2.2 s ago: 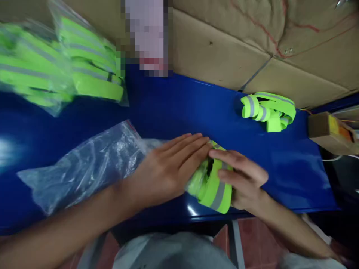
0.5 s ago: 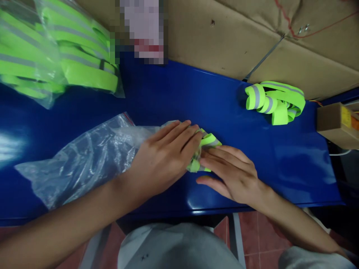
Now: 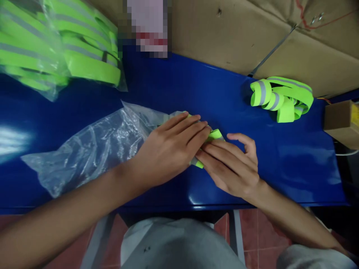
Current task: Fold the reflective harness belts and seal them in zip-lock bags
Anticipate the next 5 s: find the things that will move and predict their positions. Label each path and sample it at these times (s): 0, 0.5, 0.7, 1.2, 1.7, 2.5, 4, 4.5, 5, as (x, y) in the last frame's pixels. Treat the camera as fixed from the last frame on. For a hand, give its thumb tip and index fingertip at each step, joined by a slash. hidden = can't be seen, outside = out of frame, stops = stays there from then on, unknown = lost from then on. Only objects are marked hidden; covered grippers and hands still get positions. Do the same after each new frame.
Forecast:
neon green reflective harness belt: (197, 146) (198, 139) (199, 140) (191, 134) (179, 127) (204, 139) (214, 154) (211, 149) (213, 146)
clear zip-lock bag: (157, 129) (163, 129) (164, 128) (158, 130) (153, 126) (188, 135) (187, 147) (183, 142) (182, 140)
left hand: (197, 148)/(212, 130) (201, 160)/(214, 140) (197, 160)/(211, 144) (204, 164)/(220, 141) (199, 157)/(210, 131) (205, 155)/(213, 105) (211, 171)/(222, 145) (212, 165)/(213, 140) (229, 162)/(228, 139)
right hand: (205, 160)/(196, 157) (213, 157)/(212, 150) (214, 156)/(213, 149) (215, 158)/(204, 158) (202, 160)/(189, 153) (222, 150)/(224, 134) (222, 159)/(231, 151) (228, 157)/(231, 138) (233, 172)/(234, 152)

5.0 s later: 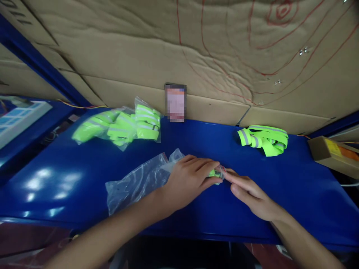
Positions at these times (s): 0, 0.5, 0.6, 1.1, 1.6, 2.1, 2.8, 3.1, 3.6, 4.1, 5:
neon green reflective harness belt: (212, 173) (202, 166) (202, 167) (216, 192) (215, 170) (220, 160) (211, 191) (204, 192) (198, 206) (191, 191) (199, 190)
clear zip-lock bag: (195, 169) (206, 167) (208, 168) (215, 193) (215, 172) (221, 159) (211, 191) (204, 190) (199, 202) (192, 187) (200, 185)
clear zip-lock bag: (139, 182) (139, 182) (139, 182) (139, 182) (125, 168) (123, 171) stops
left hand: (223, 182)/(220, 168) (243, 170)/(232, 165) (247, 171)/(235, 168) (247, 215)/(260, 194) (138, 186)/(139, 183) (211, 168)/(214, 158) (191, 159)/(210, 157) (209, 176)/(211, 168) (215, 182)/(219, 178) (204, 166)/(194, 173) (202, 160)/(203, 160)
right hand: (228, 191)/(221, 173) (227, 188)/(225, 171) (229, 193)/(224, 172) (236, 192)/(224, 190) (241, 159)/(230, 155) (247, 165)/(236, 152) (234, 177)/(227, 171) (226, 179)/(218, 170) (217, 194)/(203, 187) (222, 176)/(220, 175) (226, 172)/(227, 175)

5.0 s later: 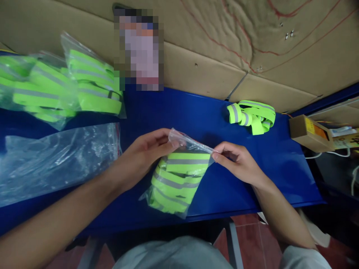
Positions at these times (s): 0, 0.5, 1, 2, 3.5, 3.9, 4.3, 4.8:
neon green reflective harness belt: (178, 179) (180, 183) (183, 186) (189, 200) (189, 180) (179, 186) outside (30, 71)
clear zip-lock bag: (179, 173) (181, 177) (184, 181) (189, 195) (191, 178) (182, 183) outside (31, 69)
clear zip-lock bag: (59, 161) (59, 161) (59, 161) (59, 161) (59, 161) (59, 161) (59, 161) (82, 162)
left hand: (183, 143)/(184, 142) (184, 145)/(185, 146) (191, 151)/(191, 150) (199, 160)/(200, 162) (171, 207)/(179, 171) (150, 222)/(153, 194) outside (126, 193)/(123, 172)
right hand: (212, 155)/(213, 158) (211, 157)/(212, 158) (210, 157)/(213, 161) (203, 163)/(205, 165) (209, 154)/(208, 155) (212, 158)/(206, 163) (205, 162)/(197, 162) (201, 167)/(193, 170)

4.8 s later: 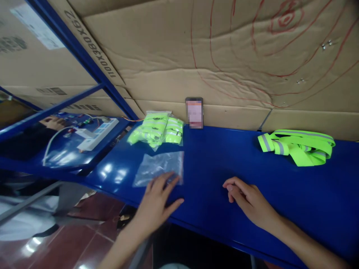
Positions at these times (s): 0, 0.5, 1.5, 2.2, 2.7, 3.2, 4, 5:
clear zip-lock bag: (160, 168) (212, 168) (210, 171) (213, 168) (212, 170) (211, 171) (210, 180) (203, 156)
left hand: (177, 192)/(178, 177) (234, 190)/(235, 184) (224, 185)/(230, 185) (229, 191)/(230, 191) (230, 188)/(230, 190) (229, 188)/(230, 190) (236, 201)/(235, 196) (225, 193)/(215, 187)
right hand: (229, 184)/(224, 188) (238, 173)/(236, 170) (231, 179)/(234, 182) (233, 176)/(235, 184) unknown

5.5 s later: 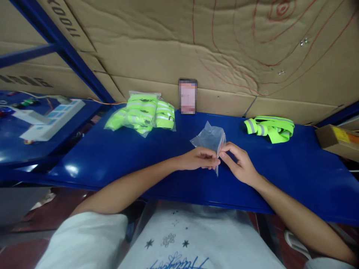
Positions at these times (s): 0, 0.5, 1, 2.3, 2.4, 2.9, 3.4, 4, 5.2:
clear zip-lock bag: (210, 142) (220, 150) (210, 149) (201, 145) (199, 140) (201, 137) stops
neon green reflective harness belt: (270, 128) (270, 128) (270, 128) (269, 126) (265, 125) (245, 138) (256, 139) (234, 130) (232, 166)
left hand: (223, 161)/(214, 168) (217, 168)/(218, 132) (214, 166)/(216, 133) (209, 155)/(208, 131) (206, 151)/(208, 128) (246, 153)/(244, 128) (270, 162)/(272, 145) (222, 97)/(222, 97) unknown
right hand: (221, 153)/(221, 156) (231, 147)/(227, 149) (233, 140)/(227, 147) (253, 128)/(251, 120) (260, 128)/(263, 119) (257, 139)/(253, 131) (248, 143)/(261, 119) (280, 127)/(286, 110) (247, 151)/(238, 147)

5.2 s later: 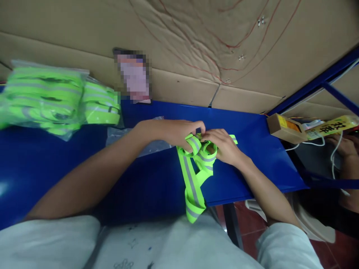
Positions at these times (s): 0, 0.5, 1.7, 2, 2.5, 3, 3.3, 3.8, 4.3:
neon green reflective harness belt: (199, 161) (207, 143) (207, 148) (208, 147) (222, 150) (224, 155) stops
right hand: (210, 145)/(201, 142) (222, 132)/(217, 128) (215, 147)/(206, 133) (222, 132)/(223, 143) (210, 150)/(210, 119) (224, 132)/(218, 123) (216, 138)/(212, 129) (215, 139)/(220, 113) (213, 137)/(218, 112)

